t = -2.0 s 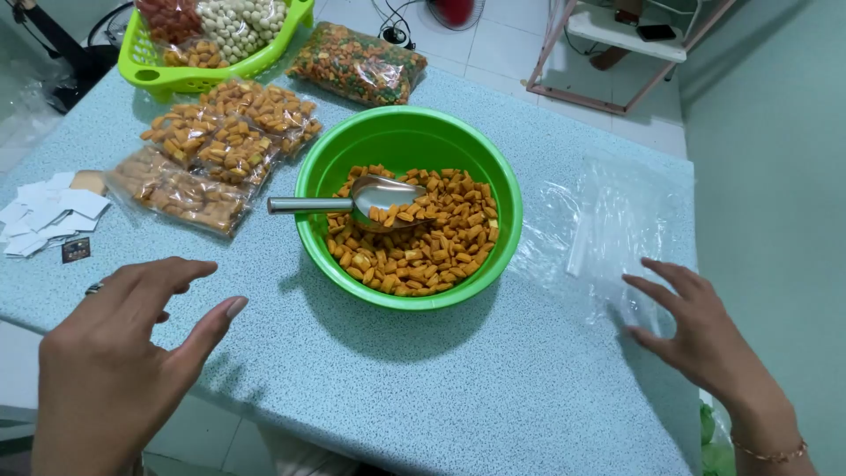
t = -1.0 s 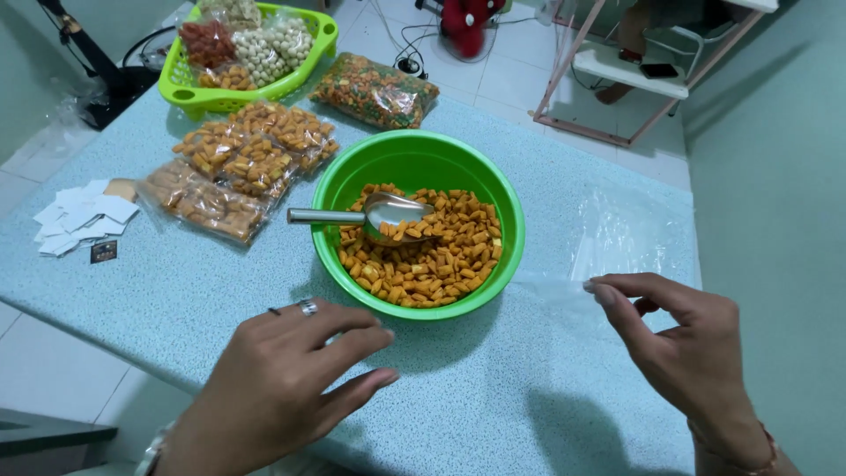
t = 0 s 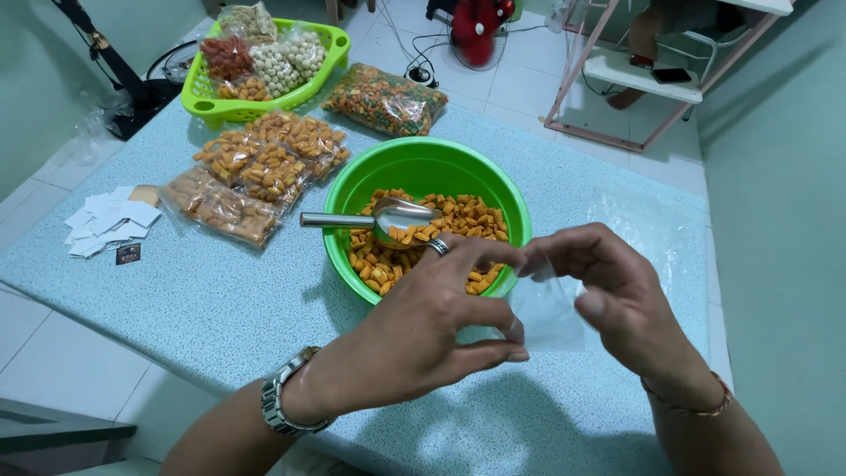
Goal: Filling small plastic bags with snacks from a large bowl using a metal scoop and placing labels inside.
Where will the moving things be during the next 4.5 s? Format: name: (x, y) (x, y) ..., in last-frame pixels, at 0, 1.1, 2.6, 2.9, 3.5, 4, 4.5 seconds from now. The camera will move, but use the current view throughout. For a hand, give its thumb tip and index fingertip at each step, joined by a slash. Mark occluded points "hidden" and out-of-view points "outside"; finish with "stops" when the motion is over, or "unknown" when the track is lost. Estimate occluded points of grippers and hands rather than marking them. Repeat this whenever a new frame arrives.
metal scoop: (383, 219) (383, 219) (396, 217) (384, 203) (354, 198) (399, 212) (416, 215)
small clear plastic bag: (545, 307) (527, 352) (561, 297) (552, 309) (529, 312) stops
left hand: (526, 359)/(519, 345) (418, 297)/(442, 264) (411, 261)/(381, 208) (353, 219)/(378, 186) (361, 214)/(346, 224) (384, 243)/(396, 191) (428, 250)/(416, 200)
right hand: (583, 299)/(538, 255) (527, 371)/(489, 276) (566, 311)/(524, 234) (562, 334)/(507, 266) (536, 330)/(484, 255) stops

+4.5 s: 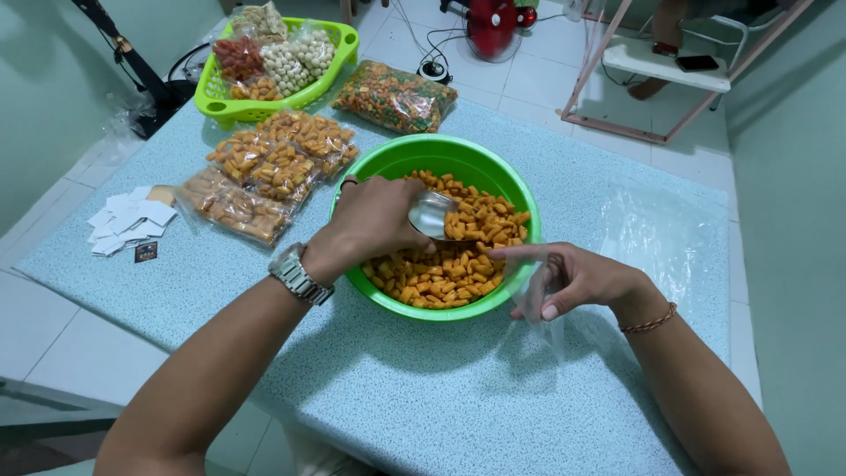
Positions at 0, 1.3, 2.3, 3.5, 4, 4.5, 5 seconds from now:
metal scoop: (423, 212) (424, 249) (451, 245) (398, 197) (405, 215) (415, 207) (416, 205)
small clear plastic bag: (533, 315) (539, 336) (511, 325) (523, 296) (536, 260) (532, 276) (523, 278)
left hand: (434, 247)/(422, 196) (405, 300)/(440, 223) (414, 277)/(463, 211) (376, 210)/(402, 163) (402, 238)/(393, 207) (412, 241)/(415, 181) (400, 252)/(421, 167)
right hand: (546, 324)/(493, 254) (540, 340)/(485, 273) (523, 298)/(490, 247) (551, 256)/(513, 216) (583, 198)/(577, 169) (550, 235)/(539, 187) (532, 252)/(518, 200)

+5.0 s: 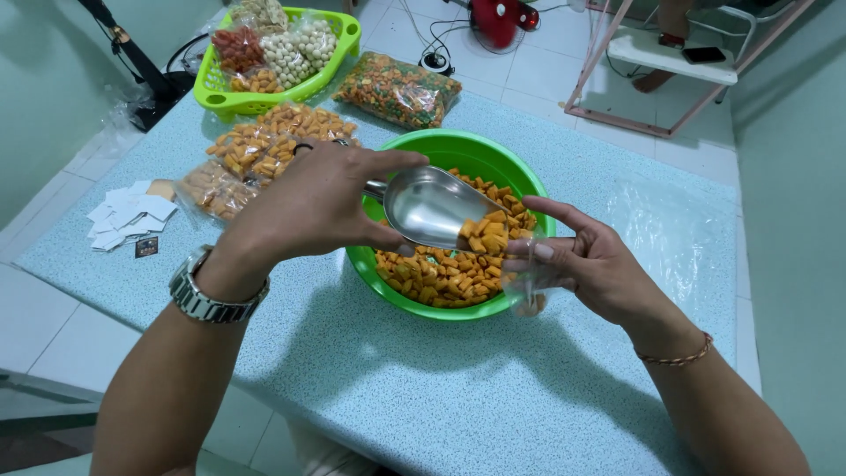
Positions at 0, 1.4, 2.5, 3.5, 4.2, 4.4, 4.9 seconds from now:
metal scoop: (420, 204) (460, 211) (455, 208) (409, 208) (410, 222) stops
small clear plastic bag: (529, 278) (518, 285) (516, 284) (521, 266) (468, 201) (464, 185) (460, 194)
left hand: (405, 252)/(426, 164) (429, 252)/(483, 159) (428, 246)/(474, 157) (411, 241)/(397, 189) (467, 177)/(463, 167) (465, 147)/(463, 137) (461, 204)/(456, 154)
right hand: (539, 252)/(525, 198) (535, 255)/(509, 206) (534, 252)/(509, 210) (576, 229)/(568, 164) (539, 128)/(548, 69) (537, 153)/(512, 79) (452, 227)/(440, 195)

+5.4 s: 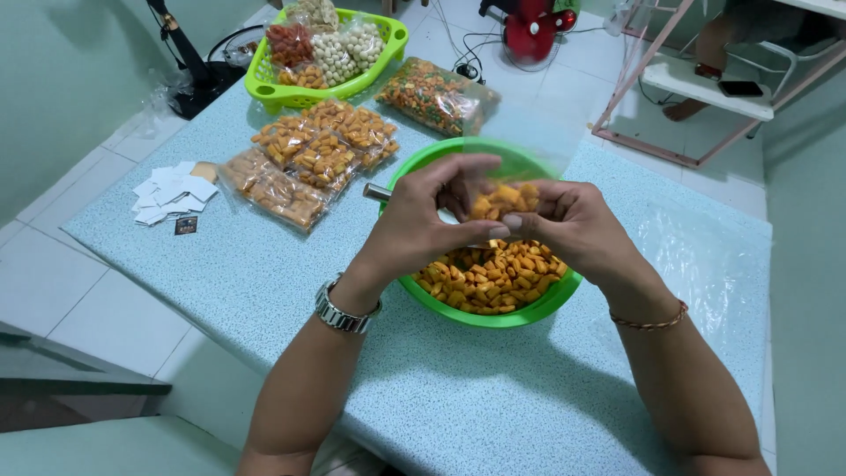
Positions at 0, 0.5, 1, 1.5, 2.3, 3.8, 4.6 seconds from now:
left hand: (503, 231)/(497, 157) (506, 235)/(501, 154) (499, 215)/(496, 144) (497, 216)/(498, 159) (502, 229)/(498, 176) (504, 221)/(500, 149) (494, 192)/(473, 128)
right hand: (505, 224)/(495, 194) (501, 227)/(501, 186) (504, 224)/(501, 187) (514, 203)/(507, 177) (499, 204)/(503, 183) (511, 207)/(520, 160) (506, 204)/(503, 158)

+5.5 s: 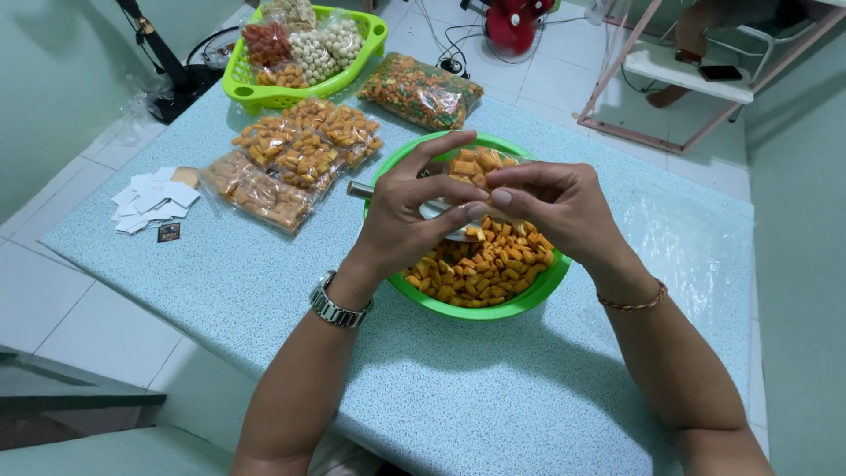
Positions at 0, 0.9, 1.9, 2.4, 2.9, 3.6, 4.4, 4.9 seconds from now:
left hand: (487, 210)/(490, 197) (472, 196)/(454, 122) (467, 204)/(471, 166) (467, 187)/(471, 139) (469, 189)/(481, 161) (467, 183)/(473, 150) (472, 188)/(479, 162) (469, 183)/(478, 159)
right hand: (493, 196)/(488, 176) (492, 198)/(511, 114) (482, 211)/(477, 159) (491, 209)/(489, 165) (475, 190)/(482, 169) (493, 175)/(495, 143) (492, 163)/(484, 154) (498, 161)/(492, 127)

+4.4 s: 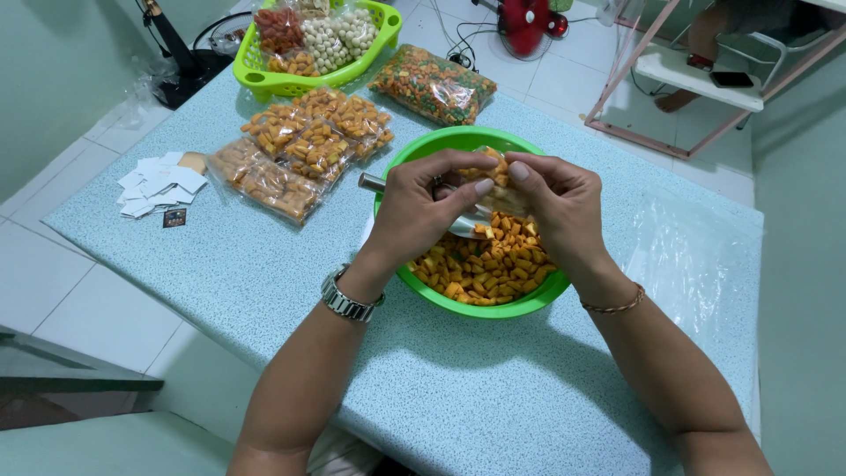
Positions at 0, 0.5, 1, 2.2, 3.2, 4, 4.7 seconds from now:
small clear plastic bag: (497, 182) (500, 182) (503, 189) (497, 188) (235, 155) stops
left hand: (490, 185)/(498, 159) (486, 180)/(497, 155) (491, 186)/(496, 166) (489, 182)/(502, 167) (255, 153)/(247, 150) (256, 166)/(249, 149) (307, 200)/(300, 182)
right hand: (509, 160)/(501, 151) (516, 159)/(511, 124) (499, 177)/(506, 152) (504, 186)/(510, 145) (572, 168)/(557, 150) (557, 187)/(541, 169) (557, 193)/(542, 174)

